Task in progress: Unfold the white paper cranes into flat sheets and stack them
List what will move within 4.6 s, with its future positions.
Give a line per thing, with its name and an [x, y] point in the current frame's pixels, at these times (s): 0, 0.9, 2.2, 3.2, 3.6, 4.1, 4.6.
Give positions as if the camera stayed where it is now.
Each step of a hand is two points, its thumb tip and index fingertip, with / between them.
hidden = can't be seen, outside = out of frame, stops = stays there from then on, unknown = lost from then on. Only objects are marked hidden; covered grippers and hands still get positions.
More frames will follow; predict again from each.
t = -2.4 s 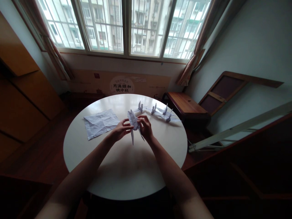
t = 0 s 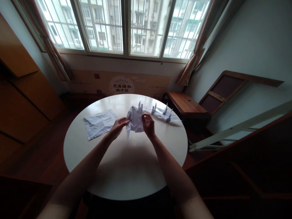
white origami crane paper: [135, 120] [134, 120] [134, 130] [129, 141] [131, 138] [130, 139] [133, 134]
left hand: [130, 122]/[131, 120] [129, 120]/[130, 118] [129, 124]/[128, 119] [131, 129]/[131, 127] [130, 127]/[130, 124] [129, 124]/[130, 123] [128, 121]/[129, 119]
right hand: [142, 116]/[142, 117] [143, 116]/[144, 117] [144, 115]/[144, 112] [135, 132]/[132, 133] [136, 126]/[134, 127] [132, 126]/[132, 127] [138, 118]/[139, 121]

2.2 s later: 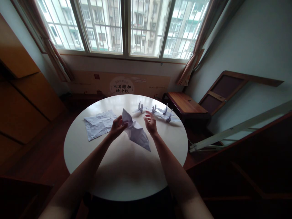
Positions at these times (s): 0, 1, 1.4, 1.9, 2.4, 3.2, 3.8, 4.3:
white origami crane paper: [135, 131] [129, 141] [131, 139] [130, 139] [134, 134] [131, 118] [118, 119] [107, 122]
left hand: [129, 124]/[128, 119] [131, 130]/[131, 128] [130, 127]/[130, 125] [130, 125]/[130, 124] [128, 122]/[129, 119] [122, 117]/[118, 120] [109, 115]/[109, 116] [110, 118]/[109, 112]
right hand: [144, 116]/[144, 112] [135, 132]/[133, 133] [136, 127]/[134, 128] [132, 126]/[132, 127] [138, 118]/[139, 121] [144, 115]/[145, 115] [142, 119]/[145, 121] [152, 119]/[151, 118]

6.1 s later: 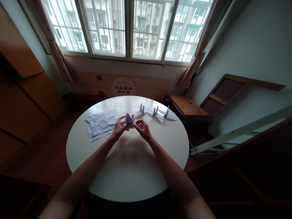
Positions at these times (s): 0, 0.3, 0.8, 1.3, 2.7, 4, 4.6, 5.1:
white origami crane paper: [129, 122] [132, 121] [133, 122] [134, 121] [131, 121] [123, 121] [129, 127] [134, 126]
left hand: [132, 123]/[129, 119] [134, 127]/[132, 123] [133, 127]/[132, 123] [133, 126]/[132, 123] [131, 124]/[129, 121] [121, 116]/[118, 116] [130, 122]/[125, 116] [133, 125]/[132, 126]
right hand: [134, 125]/[135, 124] [134, 124]/[135, 125] [136, 123]/[136, 123] [133, 126]/[136, 123] [132, 128]/[133, 127] [129, 133]/[129, 130] [133, 124]/[133, 125] [132, 126]/[135, 125]

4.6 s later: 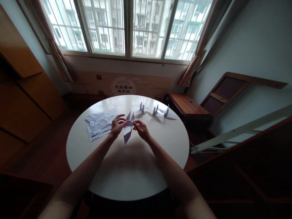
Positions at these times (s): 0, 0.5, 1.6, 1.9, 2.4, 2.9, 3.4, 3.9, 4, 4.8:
white origami crane paper: [129, 126] [134, 125] [131, 124] [131, 123] [125, 119] [132, 125] [134, 124] [134, 124] [133, 123] [134, 127]
left hand: [129, 121]/[125, 115] [133, 124]/[132, 125] [131, 122]/[128, 120] [131, 122]/[128, 117] [126, 119]/[123, 117] [131, 121]/[130, 122] [131, 122]/[129, 119] [130, 122]/[124, 115] [129, 121]/[120, 115] [131, 125]/[132, 122]
right hand: [133, 123]/[133, 124] [132, 125]/[135, 124] [130, 129]/[134, 120] [132, 128]/[137, 119] [133, 125]/[134, 126] [132, 129]/[131, 122] [137, 123]/[134, 120] [139, 122]/[139, 121] [139, 122]/[139, 121] [135, 123]/[136, 123]

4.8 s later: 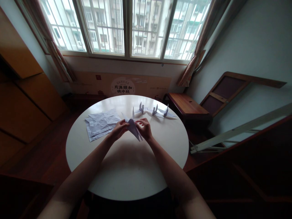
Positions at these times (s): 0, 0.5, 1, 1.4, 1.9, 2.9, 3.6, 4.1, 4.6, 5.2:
white origami crane paper: [133, 127] [132, 128] [133, 126] [134, 123] [135, 120] [138, 129] [136, 126] stops
left hand: [130, 125]/[131, 122] [132, 126]/[128, 122] [131, 126]/[132, 122] [129, 121]/[131, 121] [125, 117]/[124, 120] [134, 127]/[136, 124] [132, 128]/[132, 116] [132, 128]/[131, 116] [132, 126]/[134, 121] [131, 123]/[131, 119]
right hand: [134, 123]/[135, 123] [133, 124]/[132, 125] [136, 123]/[137, 124] [140, 120]/[141, 122] [143, 119]/[145, 118] [139, 123]/[142, 120] [140, 121]/[142, 120] [144, 120]/[147, 116] unknown

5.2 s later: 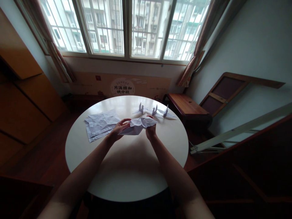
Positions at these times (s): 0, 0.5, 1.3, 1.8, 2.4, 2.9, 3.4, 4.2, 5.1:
white origami crane paper: [137, 125] [136, 127] [130, 122] [133, 121] [133, 123] [131, 122] stops
left hand: [130, 124]/[130, 120] [131, 125]/[131, 122] [124, 118]/[124, 115] [127, 121]/[128, 116] [128, 122]/[127, 119] [125, 122]/[123, 121] [125, 121]/[125, 120] [123, 121]/[126, 119] [121, 121]/[122, 115]
right hand: [144, 120]/[148, 117] [140, 124]/[142, 121] [137, 123]/[138, 123] [138, 121]/[140, 120] [139, 120]/[140, 120] [139, 120]/[137, 118] [140, 120]/[138, 118] [141, 119]/[139, 120] [147, 117]/[141, 118]

